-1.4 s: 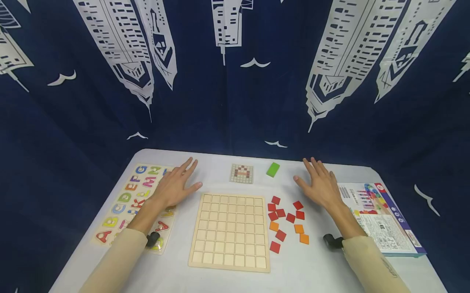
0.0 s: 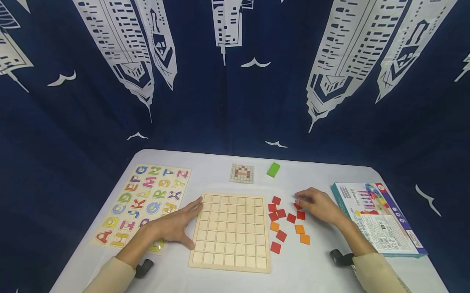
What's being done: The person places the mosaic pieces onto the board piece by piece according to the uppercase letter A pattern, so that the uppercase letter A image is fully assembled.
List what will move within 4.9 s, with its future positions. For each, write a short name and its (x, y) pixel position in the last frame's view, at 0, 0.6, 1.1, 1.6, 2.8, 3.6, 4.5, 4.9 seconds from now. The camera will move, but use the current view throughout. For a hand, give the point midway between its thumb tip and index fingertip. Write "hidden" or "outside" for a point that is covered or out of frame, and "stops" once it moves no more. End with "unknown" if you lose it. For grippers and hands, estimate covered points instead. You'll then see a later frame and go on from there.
red square mosaic tile: (298, 206) (298, 205) (299, 204) (298, 203) (281, 198) (259, 200) (245, 200) (240, 202)
right hand: (301, 201) (303, 205) (303, 205) (300, 205) (284, 197) (262, 197) (248, 198) (243, 198)

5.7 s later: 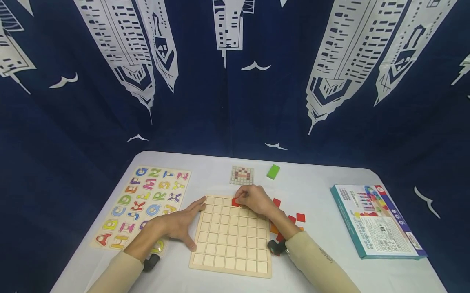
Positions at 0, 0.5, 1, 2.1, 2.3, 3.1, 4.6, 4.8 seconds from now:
right hand: (241, 201) (240, 201) (240, 201) (240, 201) (240, 201) (264, 197) (282, 202) (283, 202)

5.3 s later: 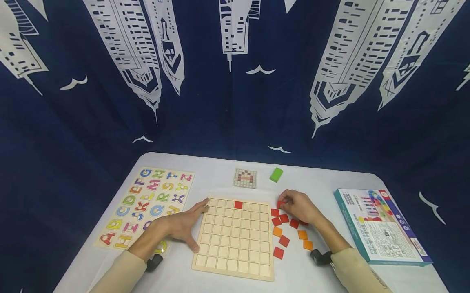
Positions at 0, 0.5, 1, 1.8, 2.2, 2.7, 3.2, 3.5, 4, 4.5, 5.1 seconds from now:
red square mosaic tile: (281, 203) (281, 202) (280, 203) (275, 202) (269, 203) (261, 202) (253, 201) (248, 201) (241, 206) (235, 208) (231, 211)
right hand: (285, 204) (284, 204) (283, 202) (278, 201) (272, 201) (265, 200) (257, 199) (252, 199) (245, 203) (239, 205) (235, 208)

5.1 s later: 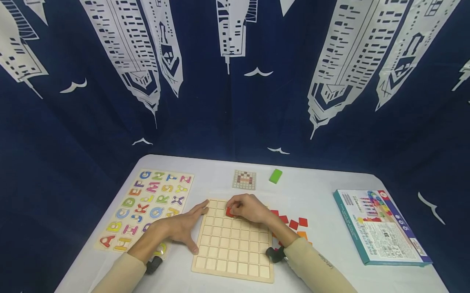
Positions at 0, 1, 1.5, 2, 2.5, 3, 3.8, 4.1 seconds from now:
right hand: (234, 209) (232, 212) (232, 211) (232, 210) (232, 211) (232, 211) (252, 209) (265, 209)

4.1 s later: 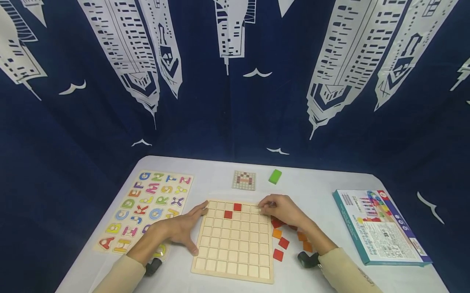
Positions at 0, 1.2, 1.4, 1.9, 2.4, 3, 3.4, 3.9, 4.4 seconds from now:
right hand: (265, 209) (277, 213) (278, 212) (278, 211) (278, 211) (279, 211) (278, 211) (277, 211) (275, 208)

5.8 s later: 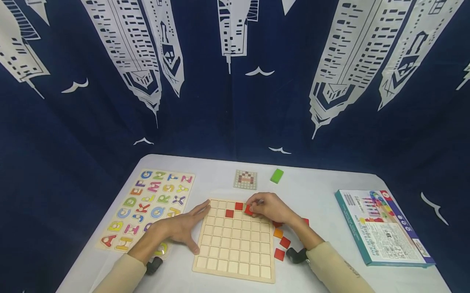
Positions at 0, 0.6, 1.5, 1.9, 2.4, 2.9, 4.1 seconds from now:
right hand: (254, 208) (251, 212) (252, 213) (252, 212) (252, 212) (252, 212) (272, 215)

